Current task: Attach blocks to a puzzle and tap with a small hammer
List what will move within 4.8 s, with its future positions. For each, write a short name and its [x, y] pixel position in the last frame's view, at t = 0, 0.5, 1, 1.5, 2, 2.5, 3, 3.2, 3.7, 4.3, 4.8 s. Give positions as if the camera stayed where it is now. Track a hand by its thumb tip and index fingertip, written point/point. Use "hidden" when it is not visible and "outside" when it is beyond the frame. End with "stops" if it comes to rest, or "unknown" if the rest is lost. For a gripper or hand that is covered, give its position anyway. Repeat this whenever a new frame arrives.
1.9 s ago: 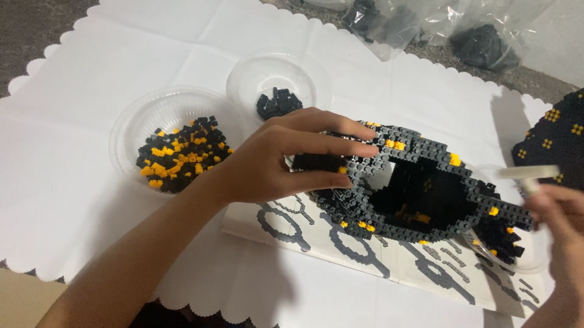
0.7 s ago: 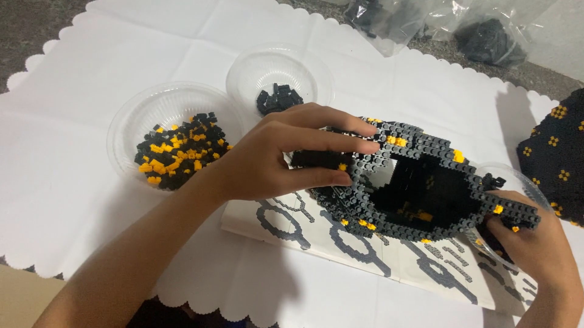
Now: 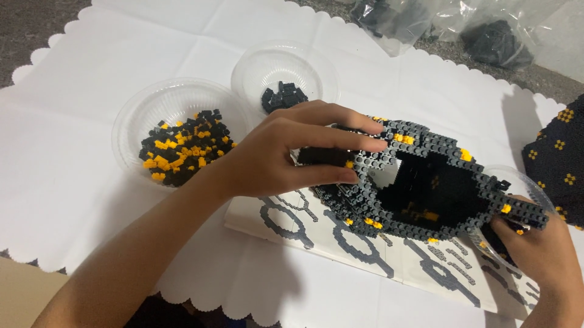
left hand: [355, 181]/[379, 147] [356, 181]/[381, 150] [356, 183]/[380, 150] [353, 183]/[379, 155] [353, 184]/[379, 155] [355, 184]/[379, 157] [355, 188]/[380, 158] [356, 188]/[381, 160] [359, 186]/[385, 152] [276, 41]/[298, 59] [314, 105]/[320, 111]
right hand: [497, 219]/[501, 220] [498, 222]/[495, 209] [495, 223]/[496, 217] [489, 219]/[493, 208] [490, 216]/[495, 202] [498, 220]/[497, 206] [501, 226]/[498, 203] [499, 219]/[498, 201] [507, 251]/[498, 169] [478, 231]/[498, 184] [477, 235]/[498, 191]

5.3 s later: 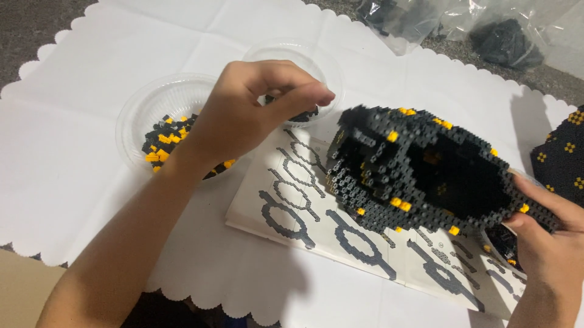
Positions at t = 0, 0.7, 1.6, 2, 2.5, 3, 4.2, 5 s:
black and yellow block model: [431, 170] [430, 174] [432, 178] [429, 174] [430, 176] [429, 177] [447, 186] [435, 194]
left hand: [322, 98]/[324, 104] [344, 134]/[361, 103] [346, 167]/[363, 132] [268, 30]/[296, 34] [289, 137]/[281, 132] [292, 136]/[291, 129] [394, 165]/[406, 150] [402, 175]/[418, 152]
right hand: [500, 206]/[519, 179] [497, 213]/[518, 181] [494, 217]/[507, 182] [497, 212]/[513, 183] [497, 219]/[513, 185] [496, 217]/[508, 185] [573, 248]/[533, 178] [453, 163]/[454, 154]

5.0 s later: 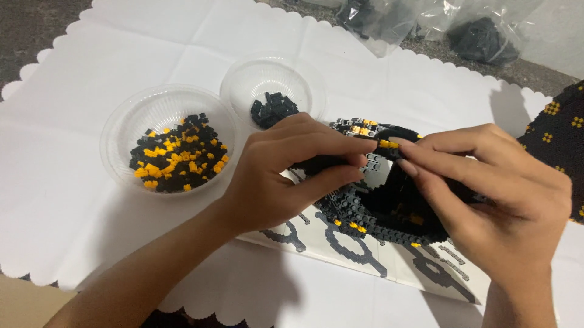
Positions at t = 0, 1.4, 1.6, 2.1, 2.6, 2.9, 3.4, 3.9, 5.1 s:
left hand: [362, 168]/[371, 145] [380, 152]/[377, 155] [375, 151]/[378, 153] [374, 151]/[375, 154] [375, 151]/[376, 154] [375, 149]/[376, 152] [375, 150]/[375, 153] [368, 145]/[368, 156] [347, 175]/[365, 143]
right hand: [409, 154]/[408, 146] [399, 165]/[397, 160] [400, 164]/[396, 160] [397, 166]/[396, 164] [396, 165]/[395, 162] [396, 167]/[397, 163] [400, 165]/[397, 167] [398, 165]/[396, 163] [504, 229]/[500, 214]

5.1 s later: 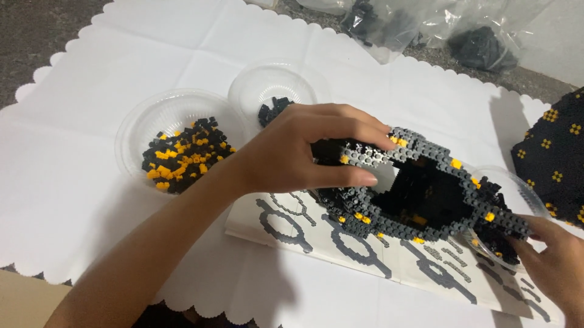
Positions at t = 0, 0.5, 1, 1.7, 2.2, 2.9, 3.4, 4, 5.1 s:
small white hammer: hidden [491, 193] [554, 160] [453, 145] [506, 132] [526, 130] [523, 125] [429, 142] [428, 144]
left hand: [370, 181]/[389, 150] [377, 183]/[394, 150] [379, 181]/[392, 141] [373, 198]/[400, 140] [375, 198]/[376, 144] [372, 198]/[372, 149] [373, 198]/[372, 152] [372, 199]/[373, 151] [372, 198]/[378, 148]
right hand: [512, 234]/[508, 219] [527, 220]/[526, 218] [574, 212]/[553, 205] [507, 179]/[480, 152] [539, 171]/[526, 152] [542, 184]/[536, 143] [534, 184]/[514, 150] [481, 192]/[463, 154] [475, 196]/[462, 156]

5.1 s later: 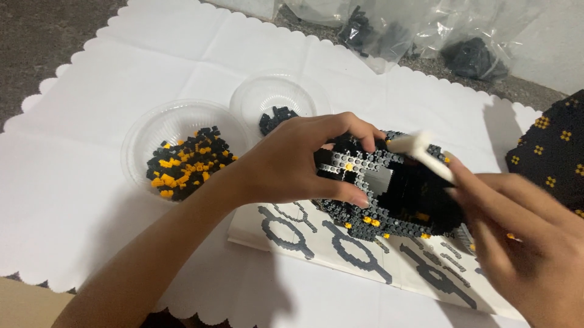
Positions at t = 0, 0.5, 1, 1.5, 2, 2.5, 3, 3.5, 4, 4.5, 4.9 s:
black and yellow block model: [398, 186] [401, 186] [404, 182] [408, 183] [409, 183] [410, 184] [409, 186] [403, 188] [396, 192] [401, 190] [396, 194]
small white hammer: [418, 149] [427, 154] [528, 160] [493, 178] [485, 229] stops
left hand: [364, 202]/[369, 153] [366, 204]/[375, 152] [361, 200]/[365, 151] [363, 201]/[367, 151] [362, 200]/[367, 151] [363, 201]/[367, 153] [361, 203]/[374, 142] [362, 206]/[376, 143] [356, 205]/[377, 144] [298, 77]/[303, 81] [248, 117]/[254, 128]
right hand: [464, 199]/[450, 160] [484, 202]/[475, 166] [557, 200]/[541, 199] [513, 202]/[513, 192] [505, 210]/[507, 205] [491, 217]/[486, 207] [512, 196]/[505, 196] [422, 189]/[413, 145] [403, 162]/[409, 157] [411, 168]/[426, 160] [399, 173]/[409, 165]

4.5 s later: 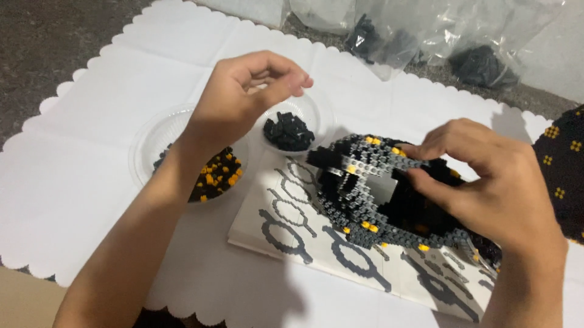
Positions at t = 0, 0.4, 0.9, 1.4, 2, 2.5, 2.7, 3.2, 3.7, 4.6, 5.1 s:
black and yellow block model: [400, 192] [394, 196] [395, 192] [396, 189] [395, 189] [396, 190] [396, 191] [393, 198] [389, 200] [394, 199] [394, 199]
tiny dark block: hidden hidden hidden hidden hidden [269, 128] [322, 126] hidden hidden hidden [402, 168]
left hand: [300, 79]/[305, 84] [253, 118]/[259, 129] [210, 146]/[231, 148] [209, 147]/[232, 152] [207, 148]/[215, 158] [264, 133]/[254, 140] [317, 128]/[312, 124] [405, 144]/[412, 139] [417, 143]/[413, 140] [375, 185]/[384, 158] [373, 189]/[379, 162]
right hand: [410, 170]/[425, 163] [398, 175]/[408, 168] [401, 169]/[412, 163] [400, 166]/[410, 161] [400, 164]/[411, 159] [400, 164]/[412, 158] [399, 164]/[410, 155] [393, 184]/[405, 121] [411, 165]/[420, 122] [411, 151]/[415, 145] [412, 173]/[407, 165]

